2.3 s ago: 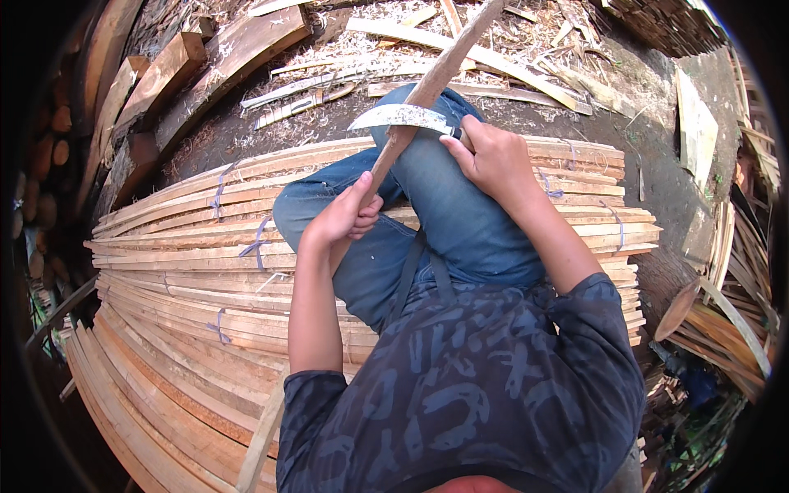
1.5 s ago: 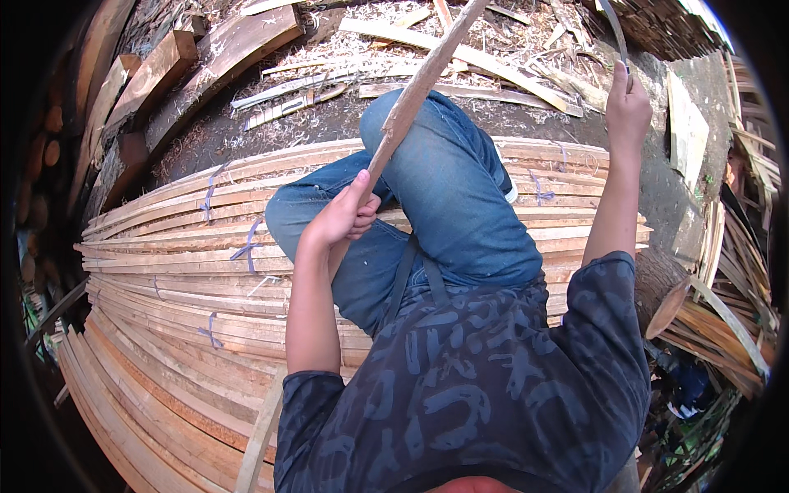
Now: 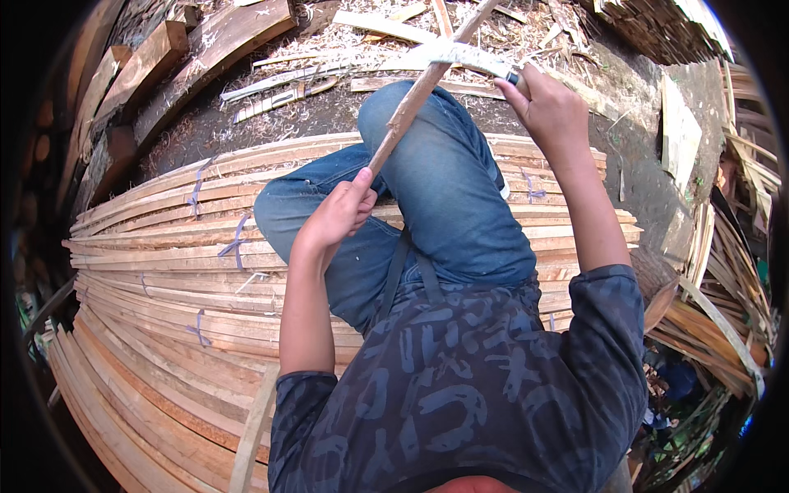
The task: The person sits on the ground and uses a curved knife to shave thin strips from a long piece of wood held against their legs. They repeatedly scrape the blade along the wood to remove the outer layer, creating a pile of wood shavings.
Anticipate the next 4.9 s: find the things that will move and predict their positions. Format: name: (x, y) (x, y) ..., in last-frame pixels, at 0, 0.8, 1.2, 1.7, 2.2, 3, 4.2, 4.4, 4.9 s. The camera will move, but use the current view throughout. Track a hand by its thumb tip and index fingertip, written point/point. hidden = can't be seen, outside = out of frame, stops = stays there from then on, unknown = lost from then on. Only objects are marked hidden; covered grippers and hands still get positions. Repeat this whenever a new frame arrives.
long wooden strip: (399, 123) (404, 124) (399, 125) (398, 122) (403, 122) (421, 128) (427, 130) (428, 125) (422, 129)
curved knife: (486, 63) (527, 37) (454, 93) (506, 37) (600, 13) (481, 103) (551, 41) (550, 29) (534, 30)
left hand: (368, 168)/(350, 211) (366, 164)/(353, 208) (363, 166)/(351, 210) (365, 163)/(354, 207) (367, 164)/(352, 208) (389, 177)/(371, 218) (397, 178)/(383, 221) stops
right hand: (508, 79)/(542, 87) (516, 62)/(548, 79) (471, 116)/(501, 111) (512, 65)/(538, 70) (594, 32)/(608, 49) (485, 134)/(490, 127) (557, 62)/(577, 73) (559, 52)/(579, 60) (540, 66)/(565, 72)

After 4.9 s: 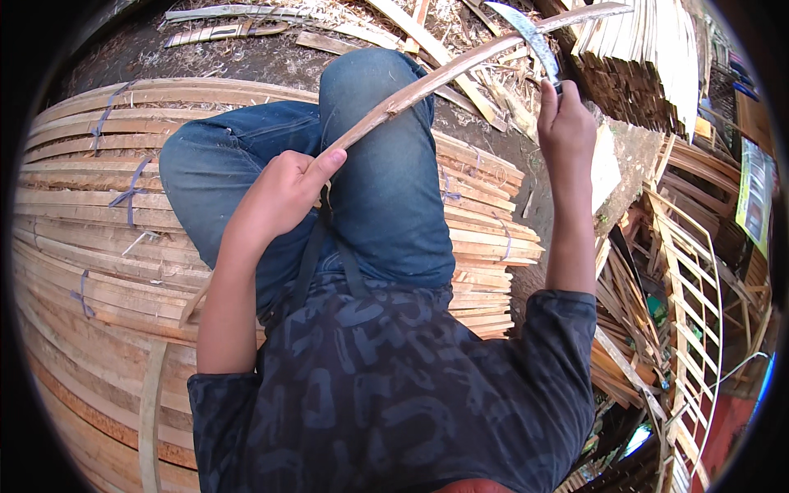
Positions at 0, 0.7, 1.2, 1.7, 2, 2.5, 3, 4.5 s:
long wooden strip: (392, 106) (406, 105) (410, 105) (396, 106) (404, 113) (383, 141) (376, 168) (362, 158)
curved knife: (546, 59) (598, 60) (573, 63) (663, 109) (548, 139) (527, 161) (521, 179) (532, 153)
left hand: (346, 149)/(305, 194) (353, 147)/(307, 193) (355, 145)/(309, 193) (345, 146)/(299, 191) (355, 157)/(310, 196) (326, 191)/(286, 200) (328, 210)/(284, 210) (306, 211)/(268, 215)
right hand: (535, 92)/(553, 106) (590, 85)/(597, 102) (569, 81)/(582, 99) (648, 116)/(648, 130) (523, 151)/(523, 161) (504, 185)/(500, 173) (509, 214)/(491, 196) (509, 210)/(523, 181)

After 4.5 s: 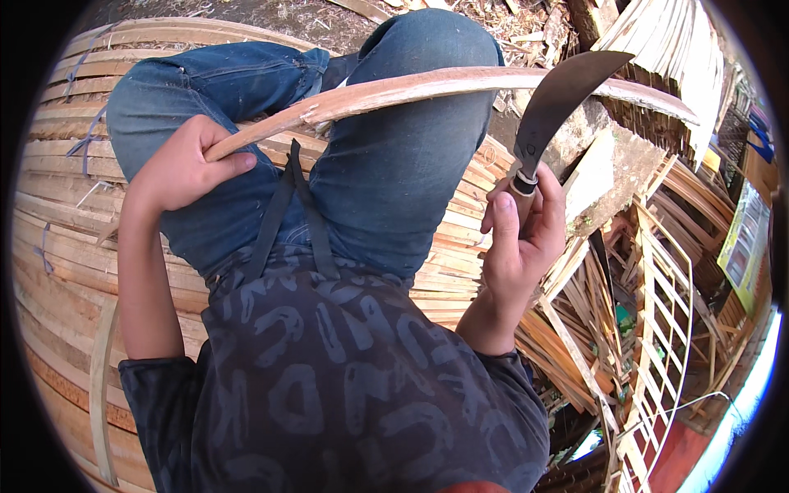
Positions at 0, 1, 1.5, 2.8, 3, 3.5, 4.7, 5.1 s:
long wooden strip: (323, 107) (328, 88) (341, 72) (327, 66) (332, 60) (339, 61) stops
curved knife: (538, 131) (474, 90) (543, 71) (506, 55) (588, 52) (589, 54) (586, 52) (541, 54)
left hand: (248, 166)/(204, 169) (258, 141)/(219, 157) (266, 131)/(228, 150) (266, 125)/(227, 149) (272, 121)/(233, 144) (274, 118)/(238, 139) (278, 117)/(248, 133) (273, 114)/(240, 134)
right hand: (497, 195)/(521, 162) (466, 154)/(490, 129) (535, 124)/(555, 105) (510, 108)/(532, 84) (580, 97)/(594, 85) (572, 100)/(594, 95) (591, 85)/(551, 92) (543, 95)/(526, 134)

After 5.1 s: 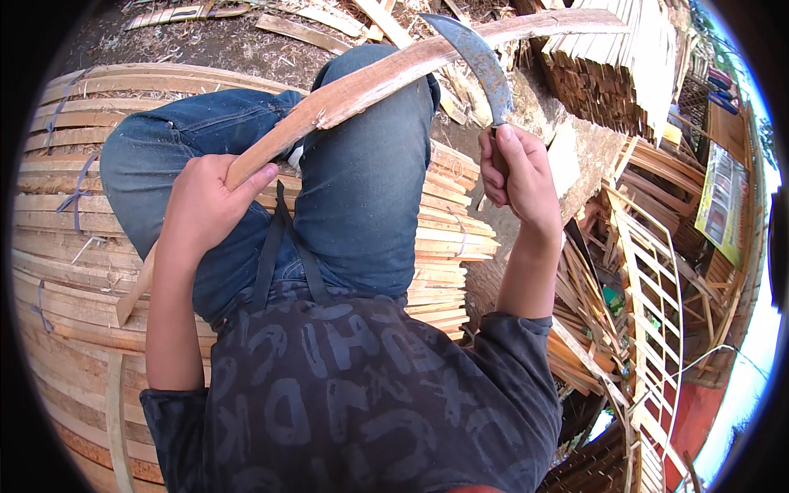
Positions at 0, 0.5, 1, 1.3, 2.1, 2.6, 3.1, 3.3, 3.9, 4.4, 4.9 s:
long wooden strip: (323, 108) (321, 112) (326, 115) (318, 112) (316, 109) (319, 102) (318, 108) (321, 103) (335, 134) (248, 124) (234, 201)
curved knife: (494, 86) (616, 123) (531, 79) (602, 110) (639, 135) (529, 51) (541, 74) (530, 47) (585, 182) (493, 162) (458, 185)
left hand: (266, 167)/(236, 187) (272, 173)/(244, 189) (272, 174)/(245, 187) (270, 174)/(245, 187) (267, 170)/(239, 187) (268, 167)/(234, 188) (268, 172)/(239, 191) (271, 167)/(240, 188) (282, 183)/(242, 198) (217, 215)/(185, 247) (240, 296)/(220, 315)
right hand: (499, 123)/(488, 158) (609, 151)/(589, 159) (547, 113)/(513, 131) (557, 119)/(549, 136) (612, 135)/(596, 148) (534, 86)/(522, 107) (520, 110)/(512, 135) (516, 83)/(522, 110) (540, 186)/(537, 193) (468, 190)/(461, 194) (454, 219)/(445, 213)

